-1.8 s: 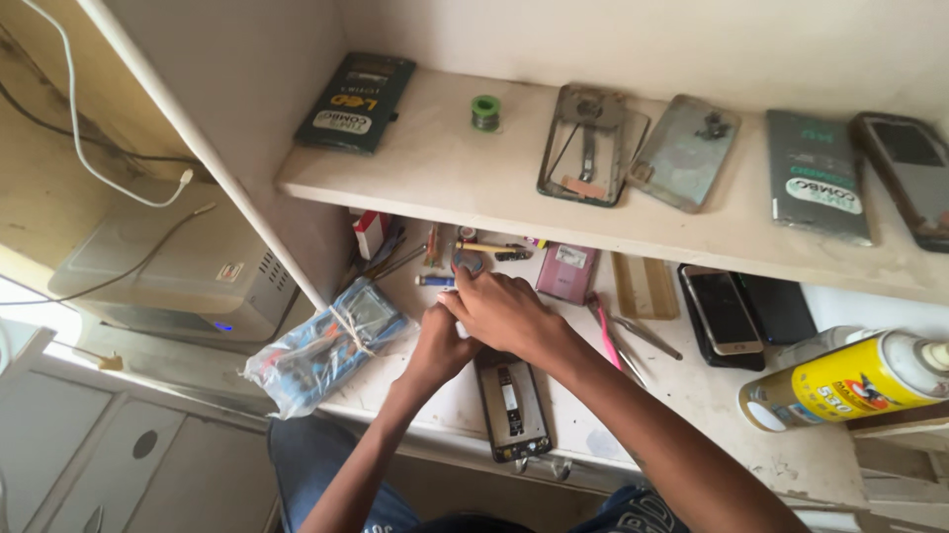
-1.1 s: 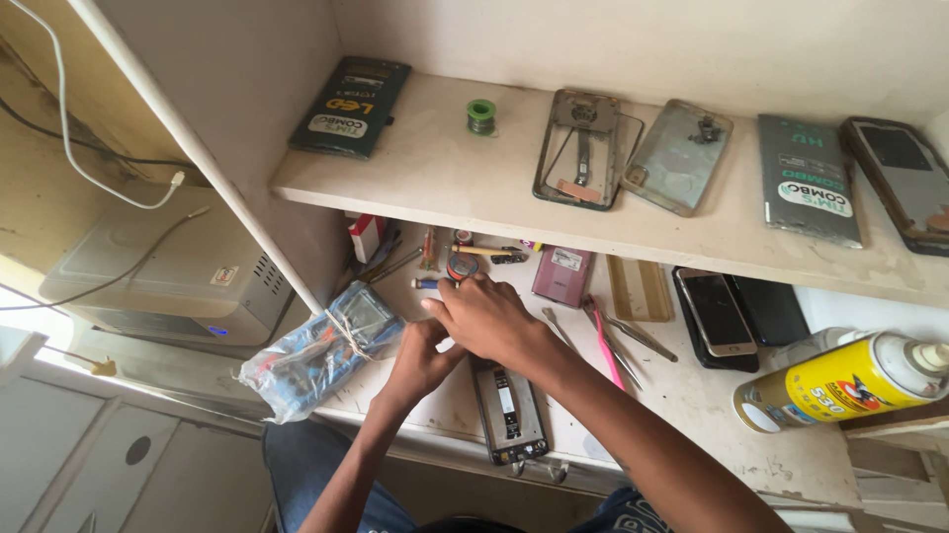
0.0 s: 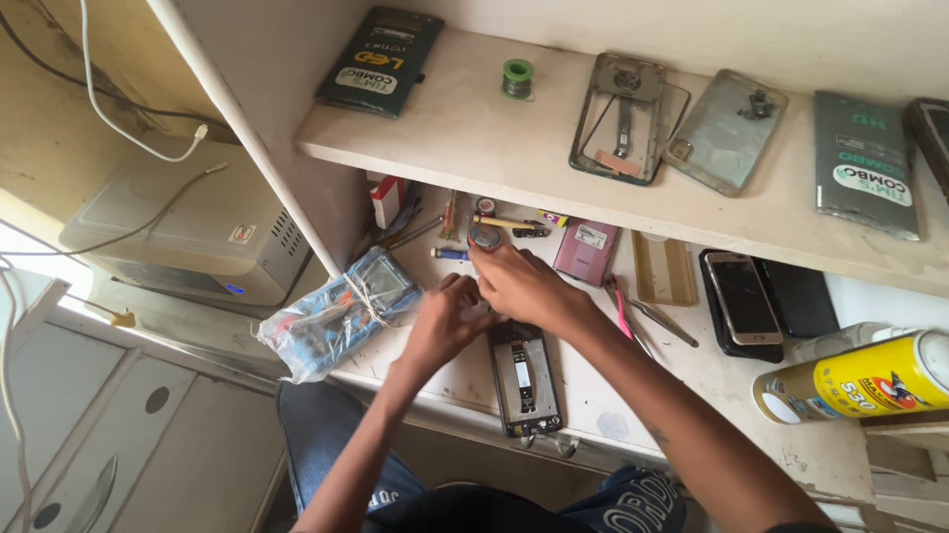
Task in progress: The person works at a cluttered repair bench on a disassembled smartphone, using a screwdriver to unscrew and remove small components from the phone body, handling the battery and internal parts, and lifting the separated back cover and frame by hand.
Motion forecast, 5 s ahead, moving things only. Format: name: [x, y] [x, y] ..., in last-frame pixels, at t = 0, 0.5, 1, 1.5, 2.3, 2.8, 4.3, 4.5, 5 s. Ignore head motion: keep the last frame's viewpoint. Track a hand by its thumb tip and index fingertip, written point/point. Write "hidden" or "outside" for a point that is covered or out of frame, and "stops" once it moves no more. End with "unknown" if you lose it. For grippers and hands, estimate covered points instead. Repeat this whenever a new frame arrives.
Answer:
yellow-green screwdriver: hidden hidden hidden hidden [498, 294] [543, 303] [523, 360] [528, 362] [529, 338]
left hand: [490, 318]/[479, 299] [480, 322]/[483, 314] [480, 326]/[478, 321] [481, 323]/[475, 312] [481, 321]/[472, 312] [492, 320]/[478, 312] [449, 303]/[449, 307] [471, 342]/[468, 334] [523, 406]/[499, 360]
right hand: [481, 279]/[484, 274] [486, 285]/[499, 269] [493, 292]/[496, 274] [493, 292]/[500, 276] [495, 294]/[495, 276] [545, 293]/[560, 292] [532, 367]/[537, 369] [537, 369]/[540, 369] [535, 338]/[543, 334]

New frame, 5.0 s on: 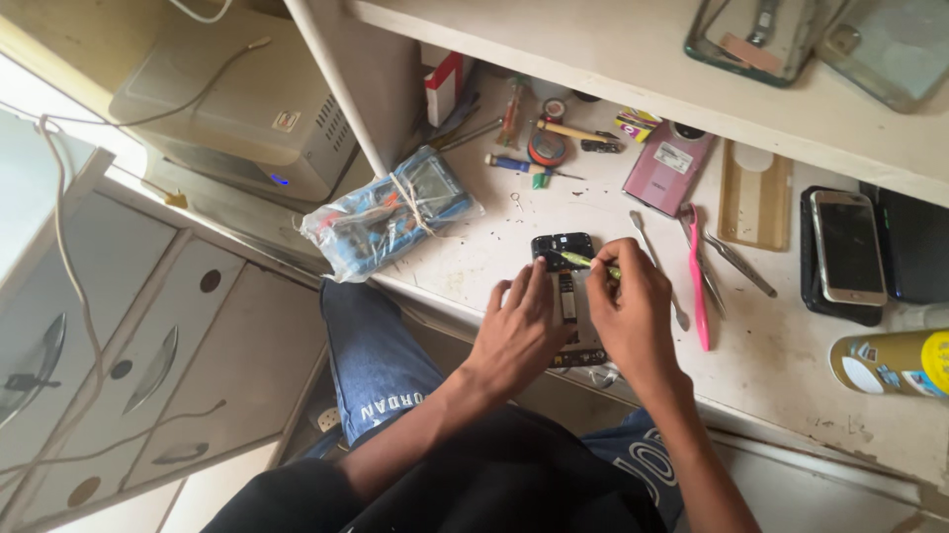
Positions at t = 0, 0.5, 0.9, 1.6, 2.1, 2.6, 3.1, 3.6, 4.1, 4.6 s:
opened black smartphone body: [568, 301] [570, 302] [570, 307] [576, 327] [578, 327] stops
yellow-green screwdriver: [587, 262] [573, 252] [555, 250] hidden hidden hidden hidden hidden hidden hidden
left hand: [568, 332]/[548, 282] [564, 352]/[541, 285] [566, 356]/[541, 288] [568, 361]/[547, 293] [571, 359]/[550, 298] [571, 350]/[549, 284] [569, 357]/[548, 290] stops
right hand: [594, 263]/[604, 259] [574, 249]/[586, 241] [559, 249]/[574, 239] [542, 252]/[552, 225] [545, 259]/[541, 231] [547, 275]/[538, 246] [529, 261]/[531, 257] [528, 279]/[540, 274] [530, 282]/[543, 272] [543, 274]/[543, 270]

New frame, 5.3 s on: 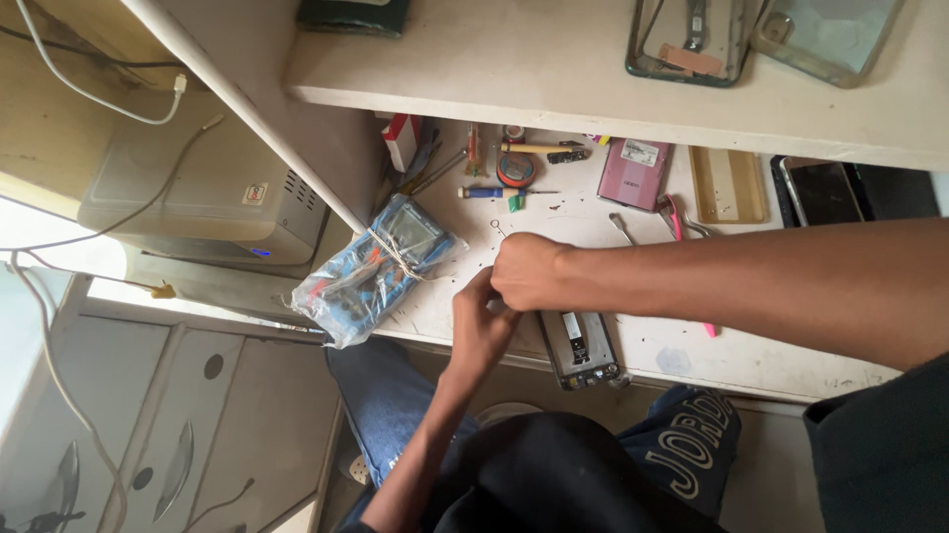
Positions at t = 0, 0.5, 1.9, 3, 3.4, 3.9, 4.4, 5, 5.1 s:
left hand: [517, 301]/[510, 281] [525, 284]/[525, 284] [521, 293]/[519, 299] [519, 280]/[514, 273] [529, 281]/[521, 271] [517, 294]/[521, 280] [529, 279]/[527, 273] stops
right hand: [527, 294]/[536, 289] [533, 272]/[532, 267] [518, 296]/[524, 284] [517, 280]/[498, 279] [528, 283]/[546, 280] [534, 280]/[536, 276] [524, 287]/[536, 265] [542, 281]/[550, 266] [529, 268]/[547, 259]

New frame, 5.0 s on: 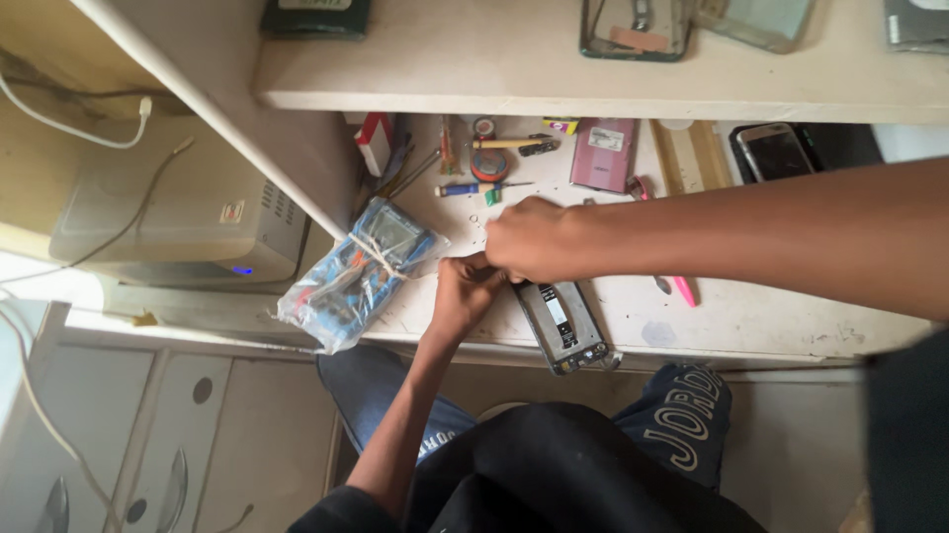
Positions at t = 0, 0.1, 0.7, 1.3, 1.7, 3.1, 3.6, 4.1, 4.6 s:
opened black smartphone body: [559, 314] [557, 313] [557, 316] [559, 324] [554, 314] [546, 302] stops
left hand: [510, 271]/[509, 270] [506, 269]/[509, 268] [509, 274]/[504, 267] [509, 276]/[506, 269] [498, 270]/[502, 264] [492, 259]/[491, 252] [493, 259]/[490, 248] [497, 267]/[493, 257] [492, 268]/[494, 252]
right hand: [523, 272]/[530, 257] [509, 261]/[526, 251] [517, 263]/[498, 264] [502, 269]/[501, 257] [498, 257]/[490, 238] [480, 237]/[475, 211] [481, 239]/[478, 222] [487, 242]/[477, 216] [499, 237]/[492, 227]

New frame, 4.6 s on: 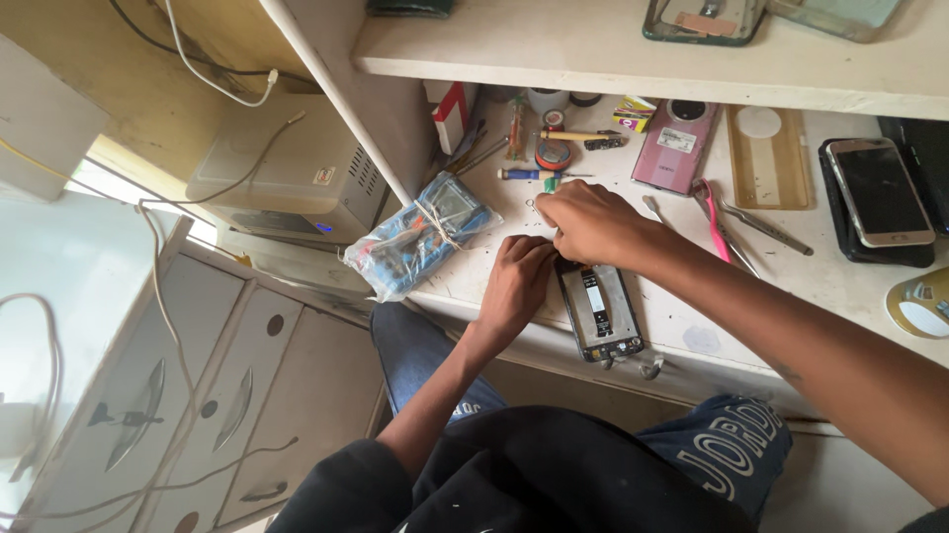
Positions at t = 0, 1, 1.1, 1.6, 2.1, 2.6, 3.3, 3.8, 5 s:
right hand: [561, 231]/[556, 221] [529, 233]/[549, 218] [536, 226]/[550, 219] [544, 237]/[553, 234] [542, 242]/[536, 226] [548, 232]/[549, 213] [554, 238]/[553, 218] [555, 231]/[563, 212] [609, 305]/[620, 297]

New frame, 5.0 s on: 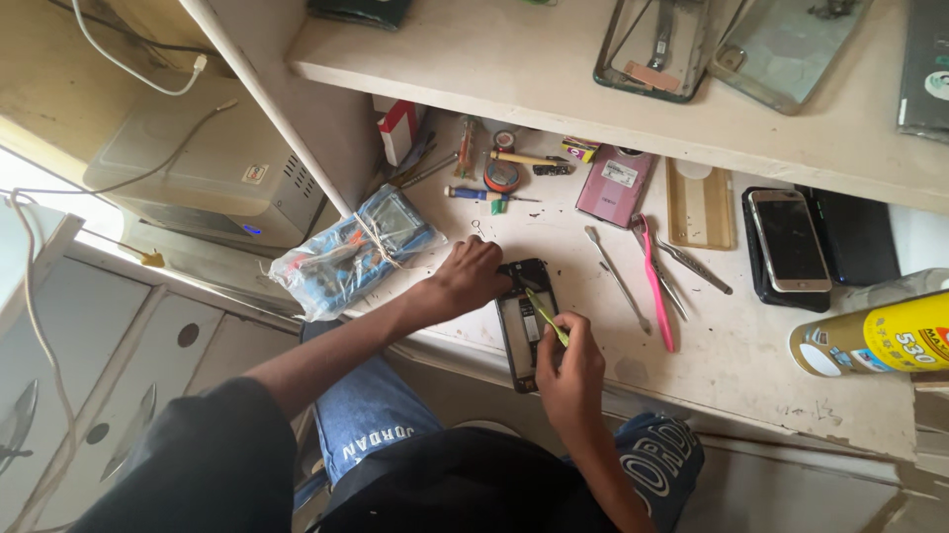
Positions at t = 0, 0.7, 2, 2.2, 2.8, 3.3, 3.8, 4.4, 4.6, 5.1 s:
left hand: [503, 286]/[493, 280] [490, 283]/[485, 280] [481, 280]/[477, 276] [478, 279]/[475, 281] [493, 292]/[482, 277] [508, 272]/[485, 264] [500, 280]/[478, 270] [492, 292]/[485, 279] [487, 262]/[478, 253] [474, 228]/[468, 234]

